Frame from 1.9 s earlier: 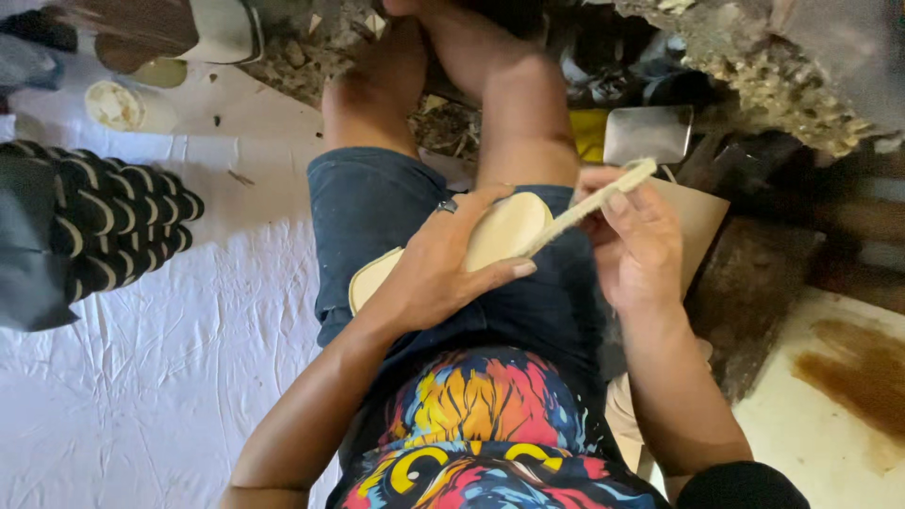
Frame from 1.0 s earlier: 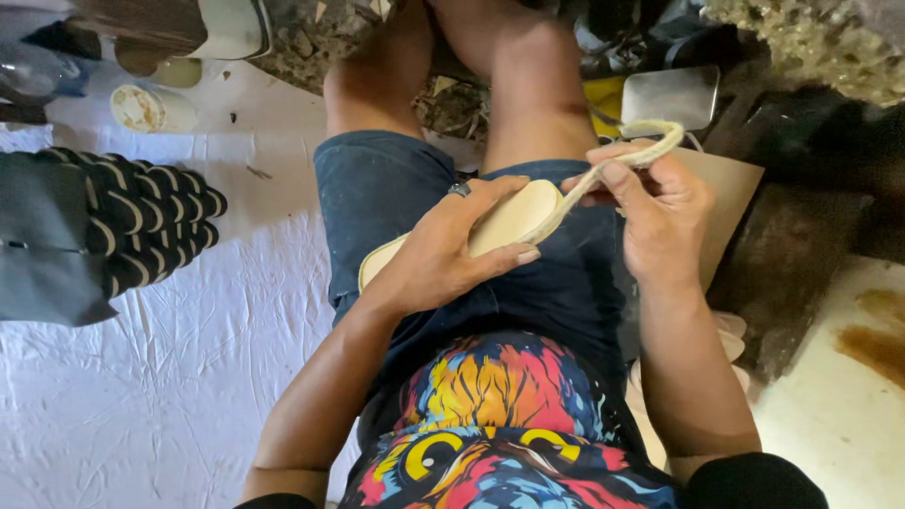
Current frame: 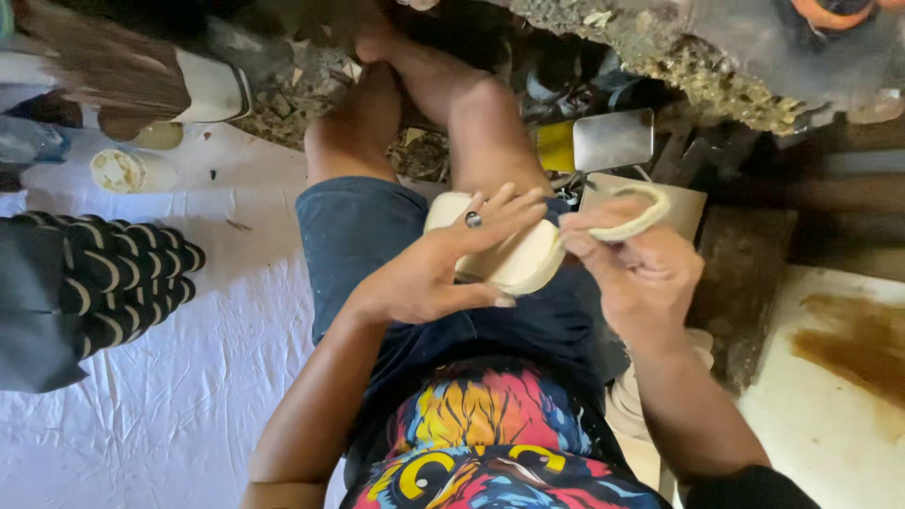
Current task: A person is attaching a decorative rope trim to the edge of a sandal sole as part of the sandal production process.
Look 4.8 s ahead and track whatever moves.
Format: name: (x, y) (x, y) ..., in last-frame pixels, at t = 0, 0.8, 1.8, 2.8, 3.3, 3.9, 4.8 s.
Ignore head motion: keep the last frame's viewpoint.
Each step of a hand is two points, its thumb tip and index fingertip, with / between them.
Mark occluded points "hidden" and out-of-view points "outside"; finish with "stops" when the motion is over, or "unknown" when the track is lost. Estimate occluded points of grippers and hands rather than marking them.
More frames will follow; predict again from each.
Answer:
cream sandal sole: (495, 249) (452, 255) (437, 255) (419, 258) (468, 239) (465, 232) (459, 230)
braided rope trim: (629, 229) (582, 356) (560, 256) (468, 274) (492, 273) (479, 249) (472, 246)
left hand: (512, 304)/(542, 212) (487, 306)/(489, 285) (483, 306)/(478, 286) (409, 327)/(395, 314) (417, 333)/(409, 324) (399, 318)/(393, 307) (394, 314)/(389, 298)
right hand: (568, 233)/(568, 225) (550, 360)/(558, 340) (541, 260)/(538, 253) (440, 291)/(444, 279) (471, 296)/(475, 280) (467, 271)/(477, 269) (461, 267)/(469, 265)

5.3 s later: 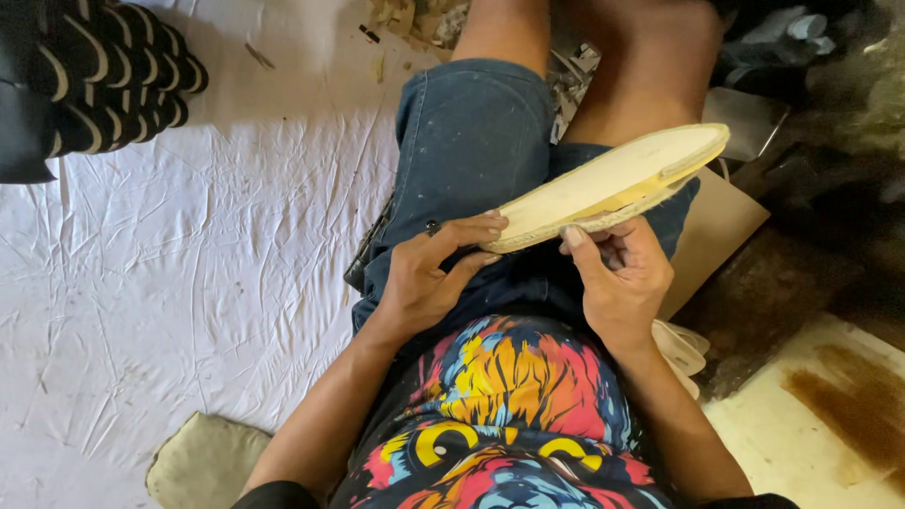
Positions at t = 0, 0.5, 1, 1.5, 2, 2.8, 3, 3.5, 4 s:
cream sandal sole: (605, 185) (604, 181) (597, 182) (590, 180) (570, 180) (570, 172) (567, 182) (566, 180) (578, 166)
braided rope trim: (625, 213) (624, 207) (620, 206) (604, 219) (605, 233) (596, 224) stops
left hand: (495, 254)/(498, 237) (495, 250)/(495, 229) (516, 260)/(499, 214) (526, 258)/(498, 154) (497, 257)/(460, 159) (491, 222)/(463, 146) (499, 225)/(483, 155) (500, 208)/(479, 132) (510, 226)/(485, 126)
right hand: (572, 227)/(582, 226) (569, 219)/(579, 217) (563, 220)/(576, 225) (560, 242)/(553, 226) (557, 274)/(536, 244) (635, 152)/(633, 117) (571, 174)/(575, 110) (536, 173)/(492, 143) (652, 171)/(661, 115)

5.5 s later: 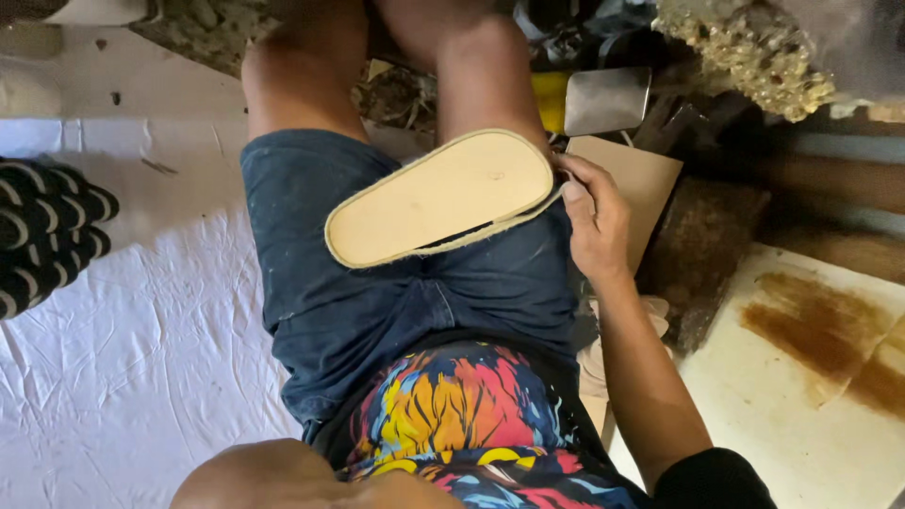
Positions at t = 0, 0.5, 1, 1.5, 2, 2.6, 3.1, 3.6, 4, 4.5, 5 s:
cream sandal sole: (441, 195) (445, 193) (441, 194) (431, 190) (421, 185) (424, 180) (423, 183) (420, 182) (417, 185) (409, 189) (405, 181)
braided rope trim: (506, 225) (494, 228) (480, 232) (474, 192) (470, 183) (465, 184) (464, 188) (467, 180) (457, 181) (464, 180) (479, 174)
right hand: (571, 178)/(560, 155) (529, 215)/(539, 204) (508, 235)/(505, 220) (489, 185)/(491, 162) (495, 171)/(497, 149) (486, 172)/(486, 153) (484, 171)/(487, 155) (481, 164)/(483, 149) (475, 163)/(477, 150) (474, 171)/(476, 159) (485, 175)/(491, 159)

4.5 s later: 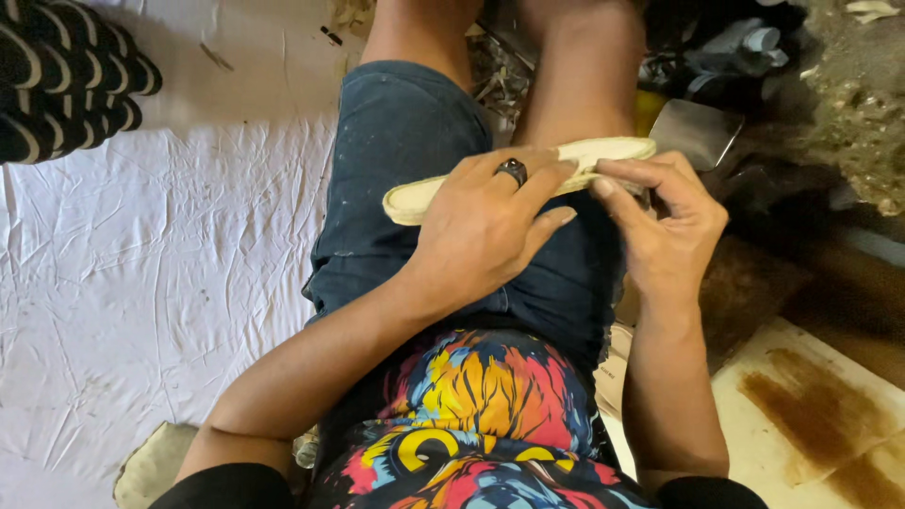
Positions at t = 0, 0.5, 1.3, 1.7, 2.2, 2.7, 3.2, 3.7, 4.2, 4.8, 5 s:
braided rope trim: (583, 181) (599, 181) (617, 168) (634, 183) (629, 178) (654, 209) (654, 208) (646, 204) (646, 199) stops
orange-handled scissors: hidden hidden hidden outside outside (596, 304) (593, 307) (593, 290) (597, 272) (599, 266) (600, 262)
left hand: (567, 208)/(567, 157) (564, 194)/(561, 162) (573, 187)/(565, 164) (557, 184)/(554, 166) (567, 190)/(559, 164) (559, 196)/(556, 178) (568, 190)/(564, 172) stops
right hand: (599, 176)/(608, 164) (615, 184)/(631, 170) (631, 181)/(655, 154) outside outside (592, 321)/(560, 308) (593, 319)/(555, 308) (587, 301)/(556, 298) (582, 289)/(570, 284) (580, 275)/(574, 271) (576, 271)/(568, 269)

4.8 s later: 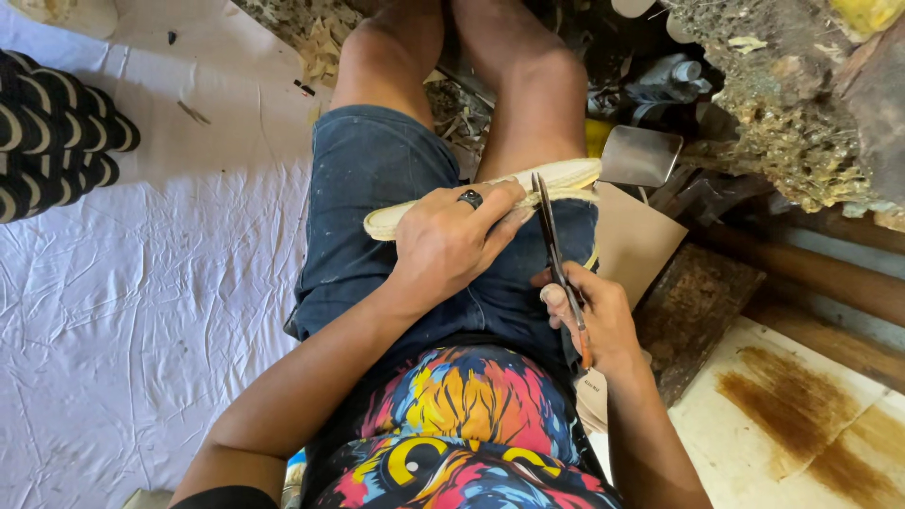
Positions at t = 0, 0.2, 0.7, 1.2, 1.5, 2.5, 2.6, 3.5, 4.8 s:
cream sandal sole: (488, 191) (490, 191) (493, 193) (492, 200) (488, 204) (494, 215) (484, 215) (488, 149) (472, 181)
braided rope trim: (595, 209) (595, 209) (595, 203) (589, 209) (589, 209) (589, 209) (589, 209) (583, 277) (545, 288)
orange-handled scissors: (560, 277) (559, 273) (547, 270) (613, 290) (784, 282) outside outside stops
left hand: (524, 211)/(520, 195) (523, 213)/(519, 197) (522, 217)/(517, 202) (516, 222)/(511, 205) (520, 222)/(514, 198) (482, 259)/(499, 214) (478, 258)/(494, 213) (449, 196)/(461, 157) (515, 204)/(516, 187)
right hand: (547, 289)/(541, 287) (541, 284)/(536, 285) (530, 270)/(533, 281) (604, 301)/(572, 298) (738, 299)/(695, 277) outside outside (474, 315)/(475, 305) (528, 201)/(537, 174)

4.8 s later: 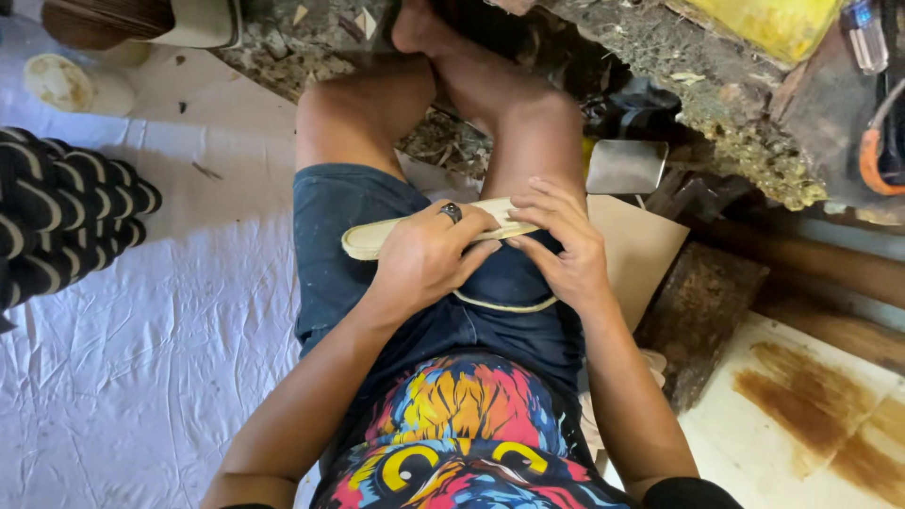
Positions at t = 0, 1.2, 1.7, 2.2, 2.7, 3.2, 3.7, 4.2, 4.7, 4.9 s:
thin metal glue applicator: hidden outside outside outside (526, 254) stops
left hand: (494, 243)/(493, 228) (486, 240)/(488, 215) (489, 249)/(486, 227) (485, 226)/(490, 202) (489, 228)/(489, 205) (486, 224)/(486, 206) stops
right hand: (506, 239)/(511, 214) outside outside outside (544, 269)/(538, 262) (537, 259)/(537, 251) stops

